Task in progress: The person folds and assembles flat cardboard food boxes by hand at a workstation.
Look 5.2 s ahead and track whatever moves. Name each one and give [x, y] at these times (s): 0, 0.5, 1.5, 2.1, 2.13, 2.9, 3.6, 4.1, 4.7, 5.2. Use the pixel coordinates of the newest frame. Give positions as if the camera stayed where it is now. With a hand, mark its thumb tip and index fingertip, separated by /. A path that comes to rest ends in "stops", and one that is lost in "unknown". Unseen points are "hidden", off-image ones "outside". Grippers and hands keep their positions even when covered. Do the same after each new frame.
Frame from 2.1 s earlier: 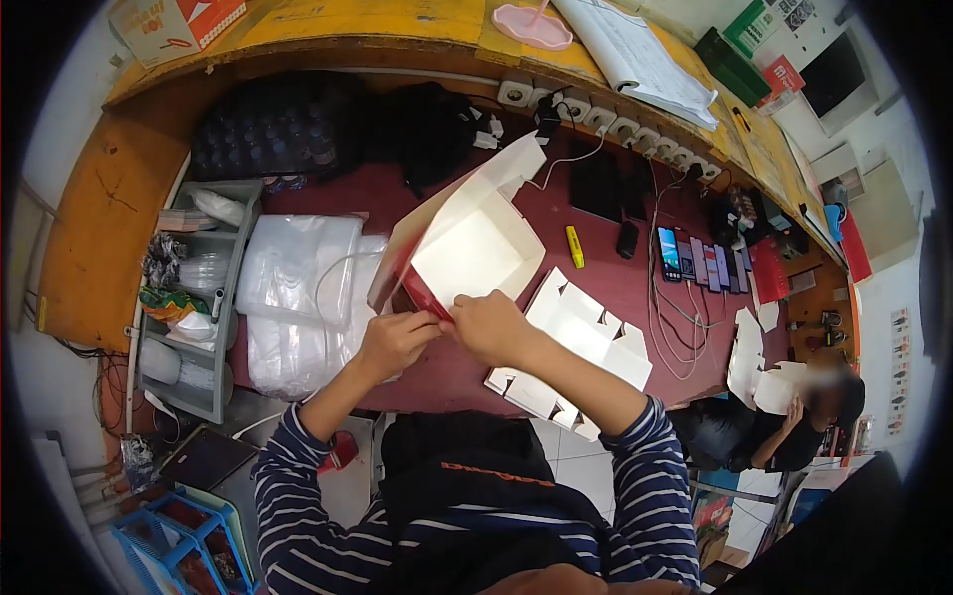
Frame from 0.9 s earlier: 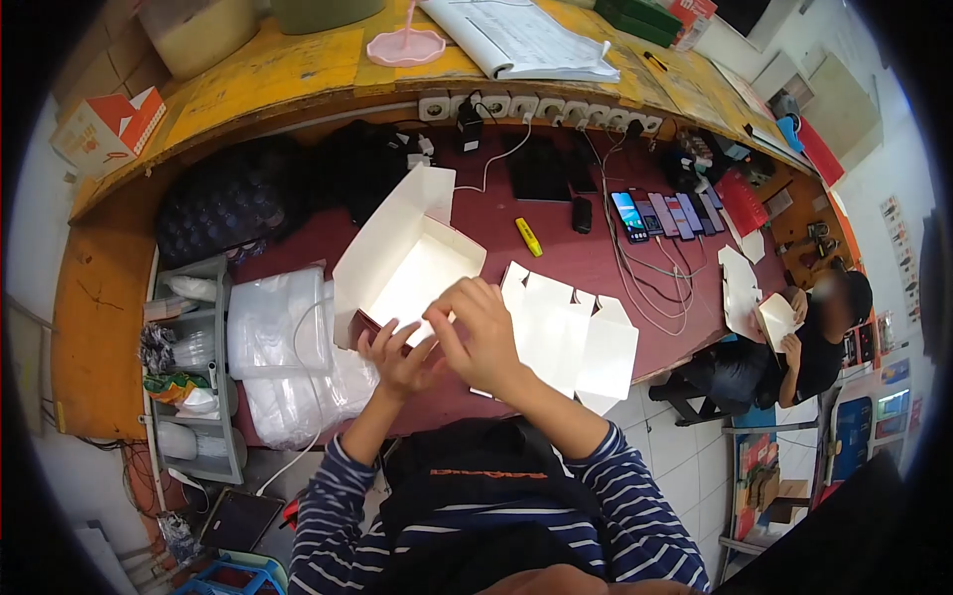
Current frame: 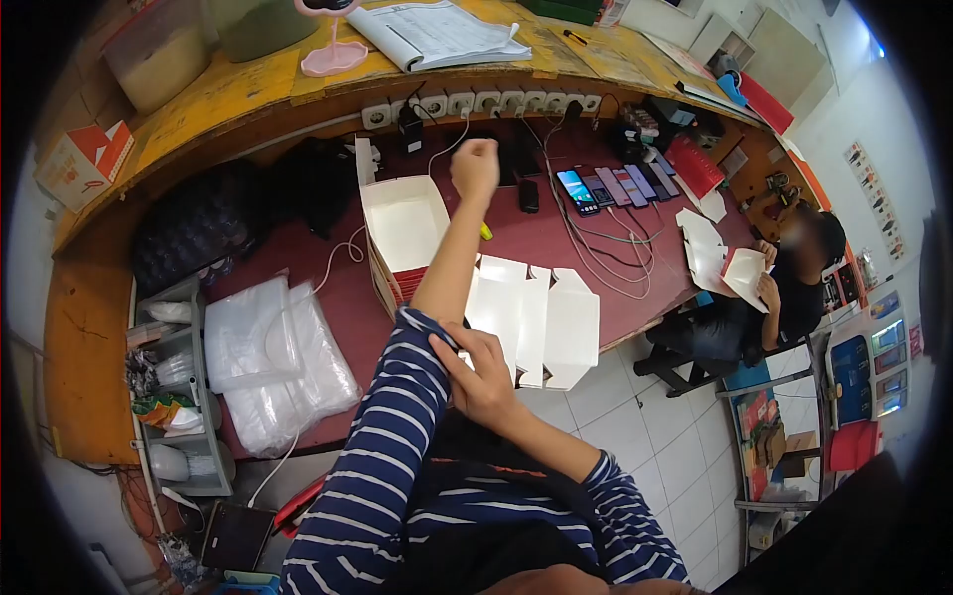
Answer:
red and white cardboard food box: [524, 320] [524, 320] [521, 322] [552, 236] [547, 237] [504, 272] [599, 288] [524, 343] [532, 300] [552, 294]
left hand: [491, 142]/[490, 144] [396, 149]/[401, 148] [415, 316]/[422, 300] [497, 301]/[504, 293] [500, 307]/[506, 295] [533, 309]/[519, 272] [537, 309]/[540, 285] [464, 288]/[481, 285] [440, 277]/[482, 268] [487, 308]/[509, 317]
right hand: [455, 363]/[437, 335] [439, 376]/[446, 374] [584, 328]/[599, 323] [538, 345]/[528, 341] [552, 343]/[544, 335] [592, 333]/[599, 325] [567, 352]/[598, 332] [620, 344]/[598, 331] [602, 330]/[591, 338] [579, 313]/[591, 307]

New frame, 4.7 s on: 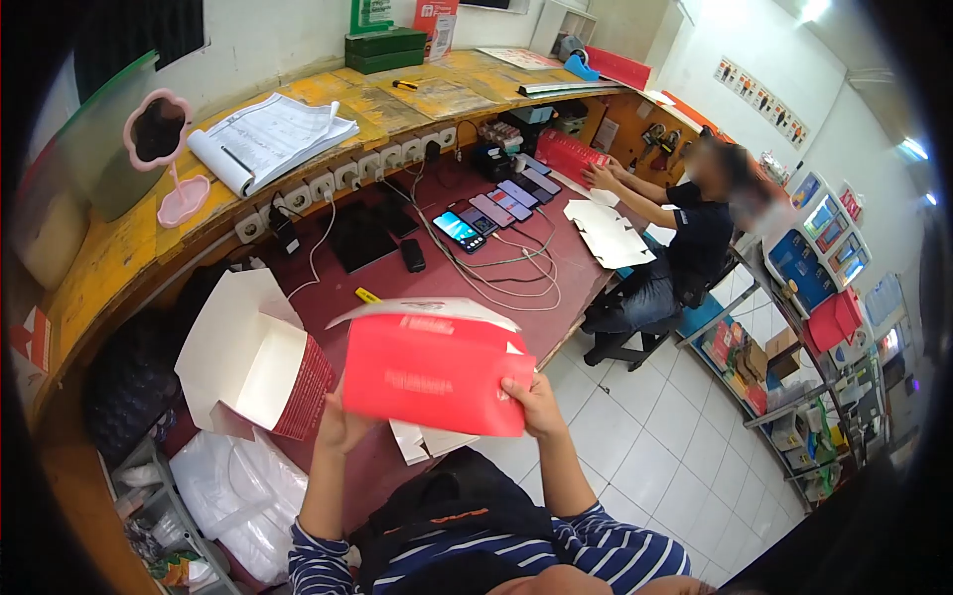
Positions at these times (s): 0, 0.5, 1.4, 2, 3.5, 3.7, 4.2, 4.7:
red and white cardboard food box: [435, 369] [447, 357] [421, 342] [421, 353] [226, 386] [235, 380] [239, 383] [245, 395]
left hand: [333, 391]/[372, 364] [390, 399]/[411, 402] [411, 384]/[387, 360] [400, 394]/[405, 405] [263, 446]/[258, 440] [275, 460]/[275, 451] [269, 460]/[267, 453] [287, 454]/[249, 444]
right hand: [506, 377]/[499, 387] [476, 372]/[488, 358] [462, 373]/[476, 366] [434, 386]/[448, 354] [263, 458]/[266, 446] [271, 441]/[278, 433] [256, 445]/[260, 438] [229, 360]/[244, 335]

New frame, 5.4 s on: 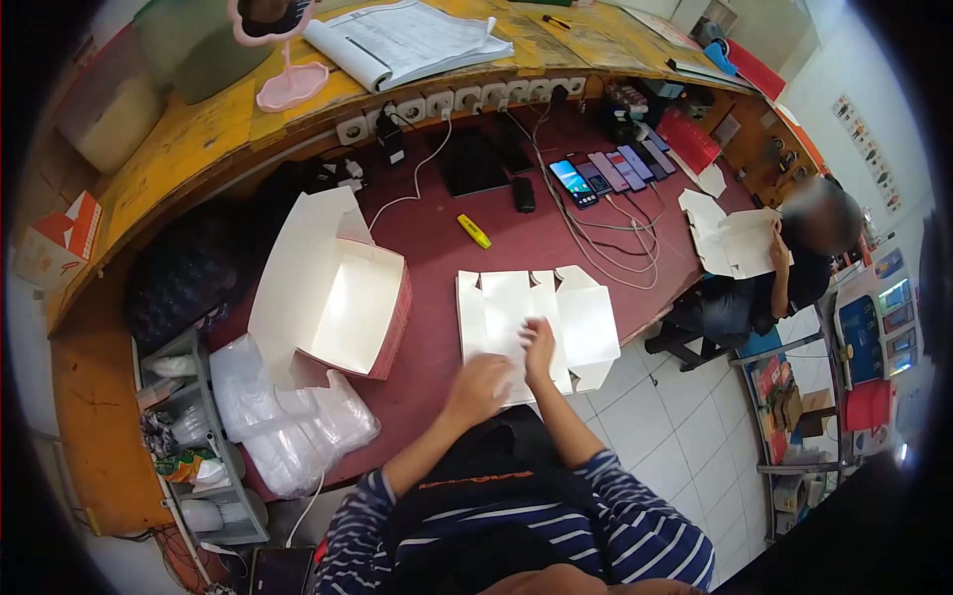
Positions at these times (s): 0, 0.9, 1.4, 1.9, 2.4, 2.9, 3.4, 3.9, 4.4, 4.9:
red and white cardboard food box: [529, 327] [517, 268] [535, 300] [542, 292] [622, 298] [558, 356] [605, 342] [539, 280] [556, 304] [548, 336]
left hand: [508, 392]/[511, 368] [526, 321]/[522, 291] [575, 334]/[570, 305] [574, 344]/[572, 306] [553, 326]/[556, 306] [486, 325]/[501, 312] [493, 347]/[534, 349] [509, 332]/[503, 312] [454, 325]/[477, 321] [498, 380]/[471, 360]
right hand: [542, 321]/[526, 321] [596, 355]/[577, 349] [620, 346]/[625, 334] [623, 343]/[620, 331] [612, 366]/[638, 348] [629, 372]/[618, 346] [611, 349]/[614, 335] [629, 332]/[613, 306] [566, 326]/[583, 304] [527, 337]/[533, 311]

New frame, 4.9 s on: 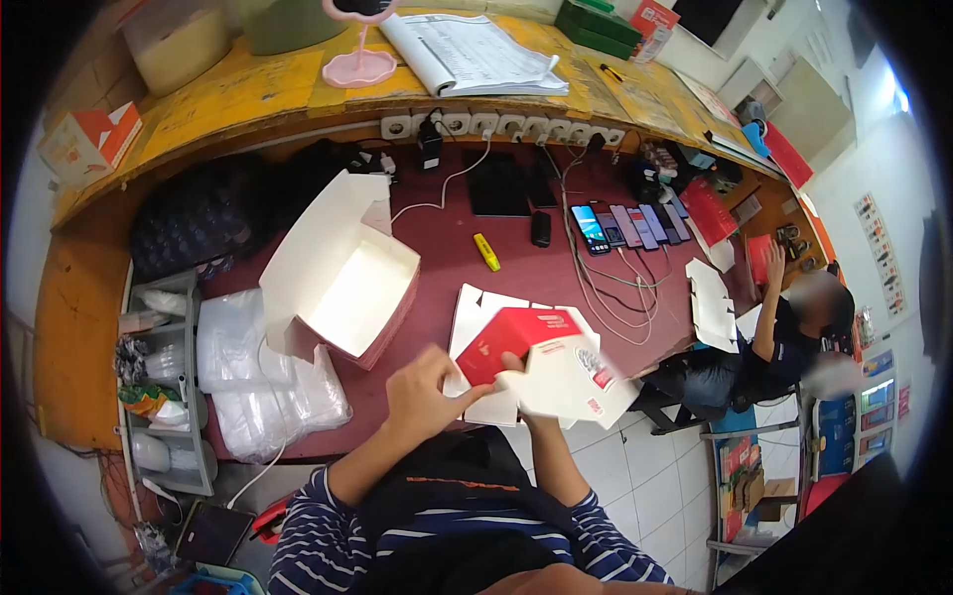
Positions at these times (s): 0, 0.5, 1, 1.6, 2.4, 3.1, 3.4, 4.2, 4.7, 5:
red and white cardboard food box: [539, 361] [357, 274] [340, 269] [338, 262] [364, 267] [335, 264] [347, 275] [359, 279] stops
red and white cardboard food box: [476, 315] [476, 315] [476, 315] [476, 315] [476, 315] [476, 315] [476, 315] [476, 315] [565, 357] [582, 360]
left hand: [484, 391]/[463, 366] [357, 380]/[343, 358] [340, 367]/[337, 361] [336, 364]/[337, 356] [343, 369]/[344, 363] [316, 344]/[306, 324] [364, 355]/[331, 328] [503, 412]/[513, 386] [497, 419]/[510, 386] [509, 378]/[501, 379]
right hand: [519, 358]/[530, 335] [360, 378]/[367, 367] [349, 359]/[361, 350] [351, 353]/[359, 350] [350, 362]/[361, 362] [305, 340]/[315, 336] [354, 217]/[375, 208] [527, 350]/[515, 348] [500, 420]/[490, 428] [503, 422]/[491, 432]

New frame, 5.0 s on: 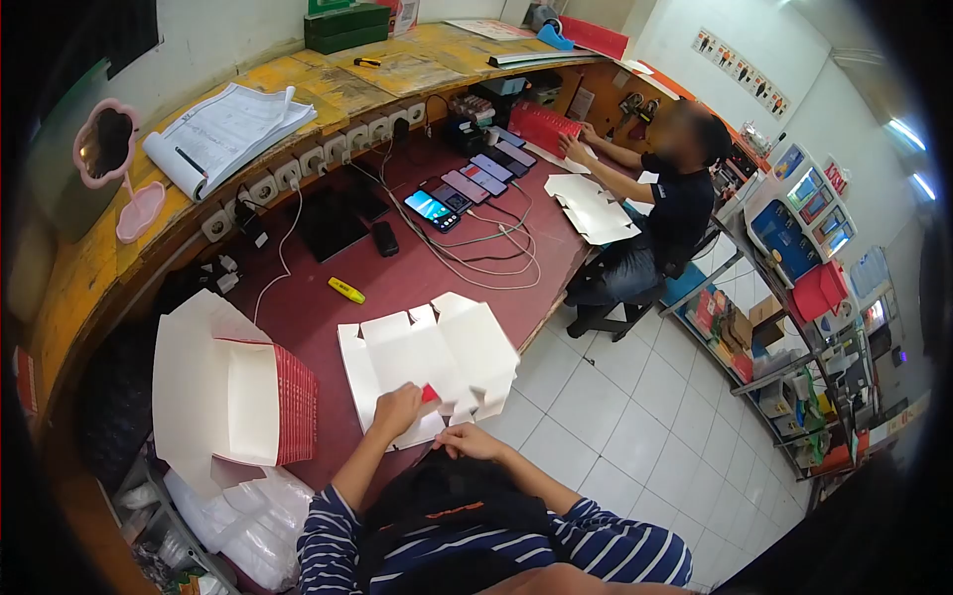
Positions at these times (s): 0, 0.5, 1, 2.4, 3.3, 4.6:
red and white cardboard food box: [426, 366] [386, 326] [419, 349] [447, 391] [418, 337] [432, 381]
left hand: [420, 394]/[416, 398] [413, 373]/[410, 352] [430, 373]/[417, 345] [364, 402]/[374, 377] [397, 394]/[389, 377] [381, 422]/[353, 400]
right hand: [438, 435]/[437, 448] [520, 356]/[508, 355] [509, 368]/[519, 375] [515, 392]/[499, 367] [496, 362]/[478, 344] [386, 446]/[383, 414]

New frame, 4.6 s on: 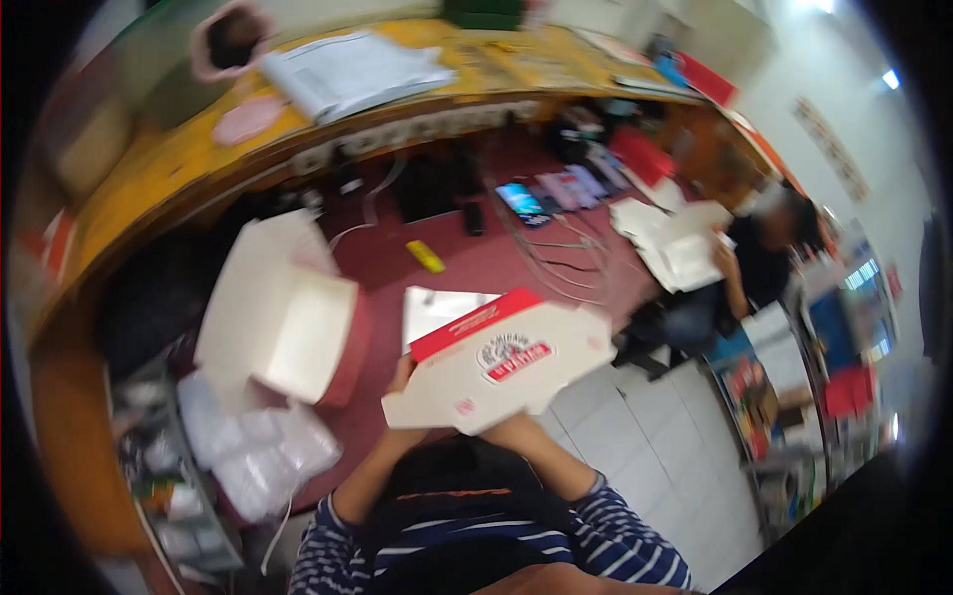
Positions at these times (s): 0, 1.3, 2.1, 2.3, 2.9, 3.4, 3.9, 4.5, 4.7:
red and white cardboard food box: [499, 361] [279, 309] [282, 310] [286, 311] [303, 318] [302, 319] [296, 311] stops
red and white cardboard food box: [442, 311] [442, 311] [442, 311] [442, 311] [442, 311] [442, 311] [442, 311] [485, 348] [487, 346]
left hand: [445, 386]/[423, 358] [304, 413]/[303, 406] [306, 416]/[305, 410] [308, 416]/[307, 409] [294, 408]/[279, 394] [336, 385]/[300, 373] [339, 380]/[304, 387] [472, 419]/[476, 386] [472, 401]/[468, 386]
right hand: [445, 410]/[451, 378] [316, 394]/[321, 388] [316, 401]/[320, 396] [318, 402]/[323, 394] [285, 405]/[292, 404] [290, 263]/[317, 243] [356, 229]/[361, 241] [482, 405]/[481, 412] [462, 428]/[465, 425]

